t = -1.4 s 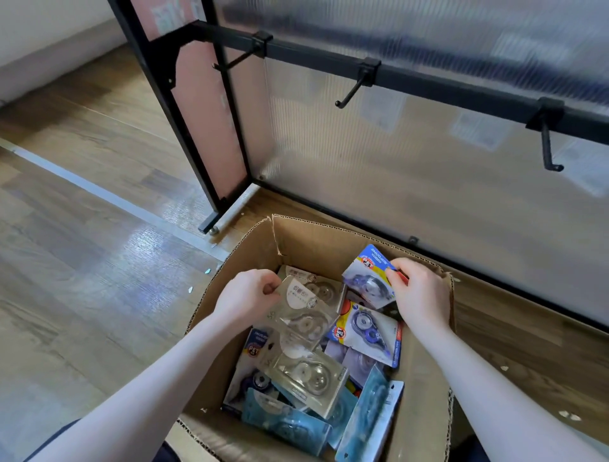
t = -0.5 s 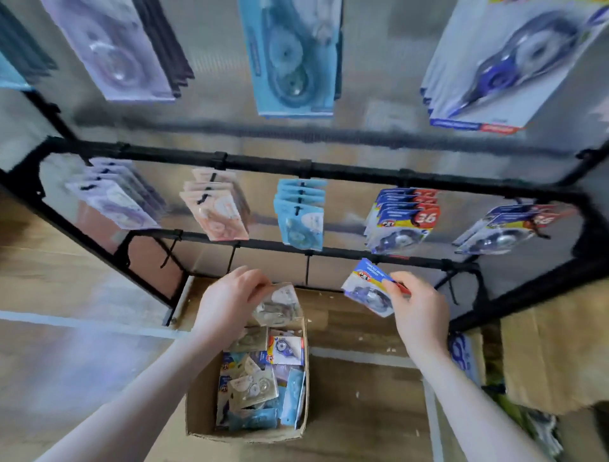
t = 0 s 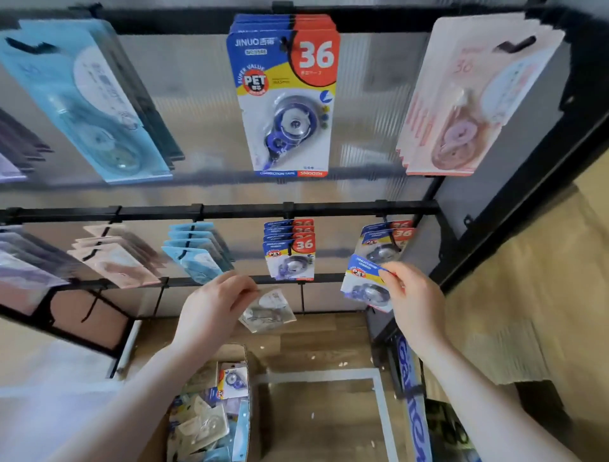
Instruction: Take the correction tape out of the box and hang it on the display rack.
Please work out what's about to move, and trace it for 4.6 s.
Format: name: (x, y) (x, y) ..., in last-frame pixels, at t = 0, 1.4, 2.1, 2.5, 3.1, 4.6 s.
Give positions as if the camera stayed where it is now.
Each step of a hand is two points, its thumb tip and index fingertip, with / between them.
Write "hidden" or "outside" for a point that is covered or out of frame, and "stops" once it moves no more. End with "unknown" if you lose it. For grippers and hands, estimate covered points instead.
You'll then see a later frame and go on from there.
blue and white correction tape pack: (368, 284) (381, 261) (410, 252) (410, 252) (410, 252) hidden
beige correction tape pack: (266, 311) (300, 310) (244, 332) (153, 363) (38, 357) (102, 331)
left hand: (259, 291)/(254, 291) (292, 294)/(291, 293) (234, 317)/(232, 318) (122, 349)/(129, 351) outside/(2, 346) (88, 317)/(92, 313)
right hand: (384, 271)/(385, 269) (393, 252)/(397, 231) (340, 272)/(335, 264) (243, 304)/(236, 292) (111, 318)/(109, 306) (161, 340)/(160, 328)

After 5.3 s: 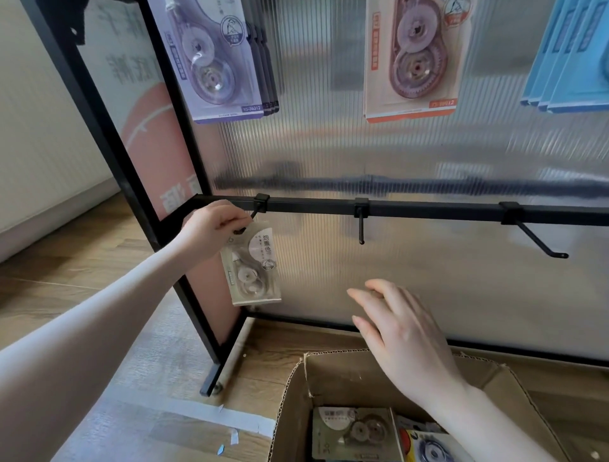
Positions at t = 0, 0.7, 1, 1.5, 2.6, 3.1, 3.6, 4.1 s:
beige correction tape pack: (251, 266) (268, 238) (268, 252) stops
blue and white correction tape pack: (430, 448) (430, 448) (430, 448) (430, 448) (430, 448) outside outside outside
left hand: (244, 220)/(249, 221) (253, 199)/(257, 198) (247, 212)/(249, 211) (363, 367)/(352, 349) outside outside (329, 461)/(327, 444) (325, 450)/(324, 427)
right hand: (361, 315)/(357, 293) (358, 317)/(355, 292) (378, 336)/(376, 311) (438, 380)/(433, 356) (465, 457)/(461, 439) (456, 461)/(454, 438) outside/(405, 423) outside/(403, 435)

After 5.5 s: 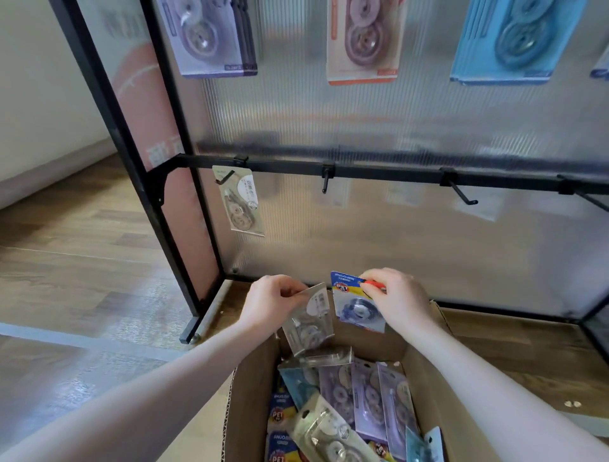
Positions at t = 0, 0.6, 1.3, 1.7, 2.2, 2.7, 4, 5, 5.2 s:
blue and white correction tape pack: (358, 303) (316, 273) (292, 262) (294, 264) (294, 268) (296, 275) outside hidden hidden
beige correction tape pack: (307, 320) (251, 235) (228, 205) (218, 209) (226, 208) (228, 219) (235, 203) stops
left hand: (306, 295)/(308, 293) (249, 201)/(254, 194) (223, 174)/(226, 170) (215, 172)/(220, 164) (211, 177)/(220, 172) (212, 172)/(221, 171) (399, 49)/(379, 69) outside outside
right hand: (363, 278)/(358, 277) (329, 247)/(330, 248) (303, 240)/(308, 238) (304, 243)/(307, 240) (304, 249)/(307, 245) (304, 257)/(307, 253) (559, 97)/(556, 107) outside outside

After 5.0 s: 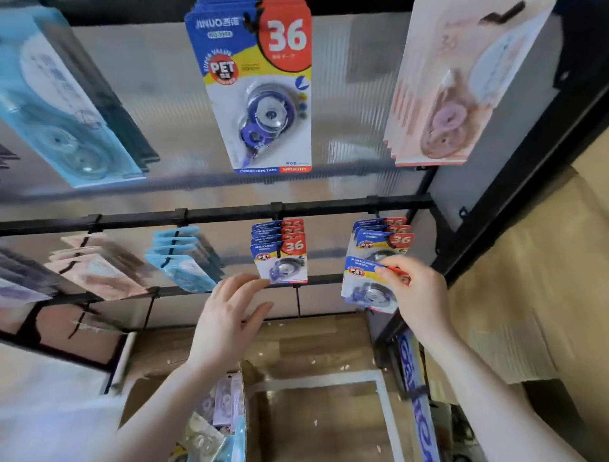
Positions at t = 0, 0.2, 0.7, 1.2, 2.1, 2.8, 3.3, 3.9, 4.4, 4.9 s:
blue and white correction tape pack: (371, 284) (386, 267) (394, 253) (387, 251) (367, 243) (303, 271) hidden hidden hidden hidden
left hand: (269, 301)/(265, 283) (283, 300)/(281, 282) (298, 287)/(295, 271) (295, 289)/(293, 278) (258, 295)/(255, 280) (67, 370)/(76, 351) (106, 413)/(104, 395) (189, 406)/(184, 389) (192, 424)/(186, 414) (186, 419)/(175, 423)
right hand: (379, 267)/(381, 265) (388, 256)/(391, 252) (398, 244)/(395, 240) (393, 266)/(393, 242) (368, 238)/(368, 230) (188, 333)/(191, 315) (179, 381)/(180, 367) (208, 384)/(210, 372) (225, 383)/(226, 372) (232, 383)/(230, 372)

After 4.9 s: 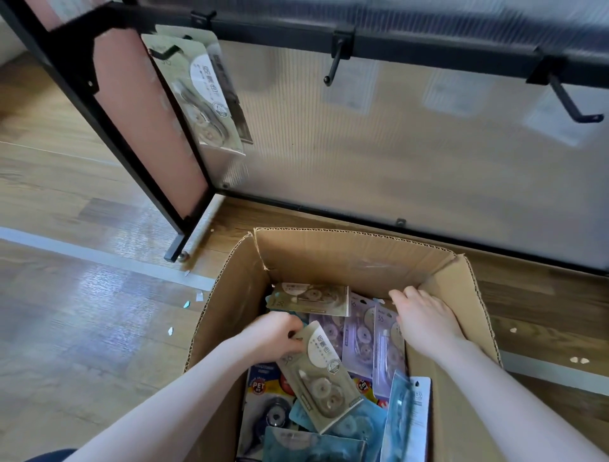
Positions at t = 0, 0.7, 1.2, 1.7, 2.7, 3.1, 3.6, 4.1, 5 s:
beige correction tape pack: (319, 377) (302, 361) (296, 362) (287, 291) (171, 127) (164, 90) (172, 104) (167, 105) (193, 102)
purple correction tape pack: (388, 352) (387, 350) (382, 356) (377, 284) (329, 158) (314, 128) (334, 139) (335, 134) (327, 110)
left hand: (304, 342)/(287, 342) (291, 321)/(277, 324) (281, 325)/(268, 328) (276, 260)/(269, 267) (154, 66)/(154, 66) (149, 27)/(154, 24) (147, 41)/(165, 34) (142, 34)/(151, 41) (145, 23)/(155, 17)
right hand: (396, 311)/(390, 292) (389, 338)/(383, 307) (375, 324)/(384, 322) (379, 260)/(393, 270) (317, 83)/(321, 95) (293, 50)/(298, 64) (328, 60)/(323, 72) (322, 54)/(320, 72) (348, 46)/(351, 25)

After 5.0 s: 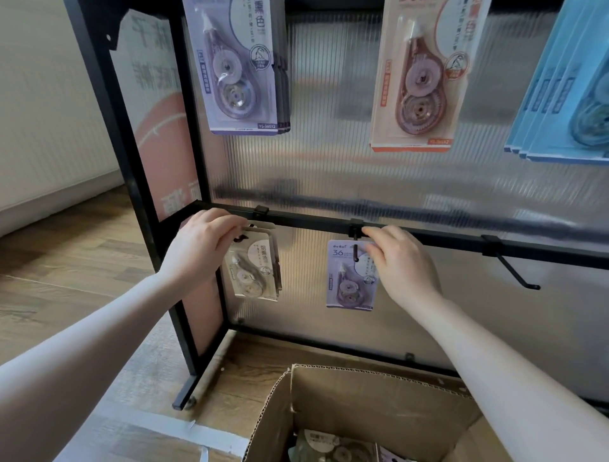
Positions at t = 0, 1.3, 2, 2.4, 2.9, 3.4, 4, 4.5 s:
beige correction tape pack: (335, 448) (335, 448) (343, 457) outside outside (341, 458) (320, 441) (322, 442)
left hand: (238, 227)/(241, 221) (359, 423)/(348, 394) outside/(330, 442) outside outside/(338, 456) outside/(331, 452) (320, 413)/(323, 425) (323, 409)/(328, 419)
right hand: (368, 241)/(366, 228) (431, 433)/(426, 410) (438, 436)/(428, 408) (434, 445)/(428, 417) (431, 448)/(424, 418) outside/(424, 441) outside/(398, 455) outside

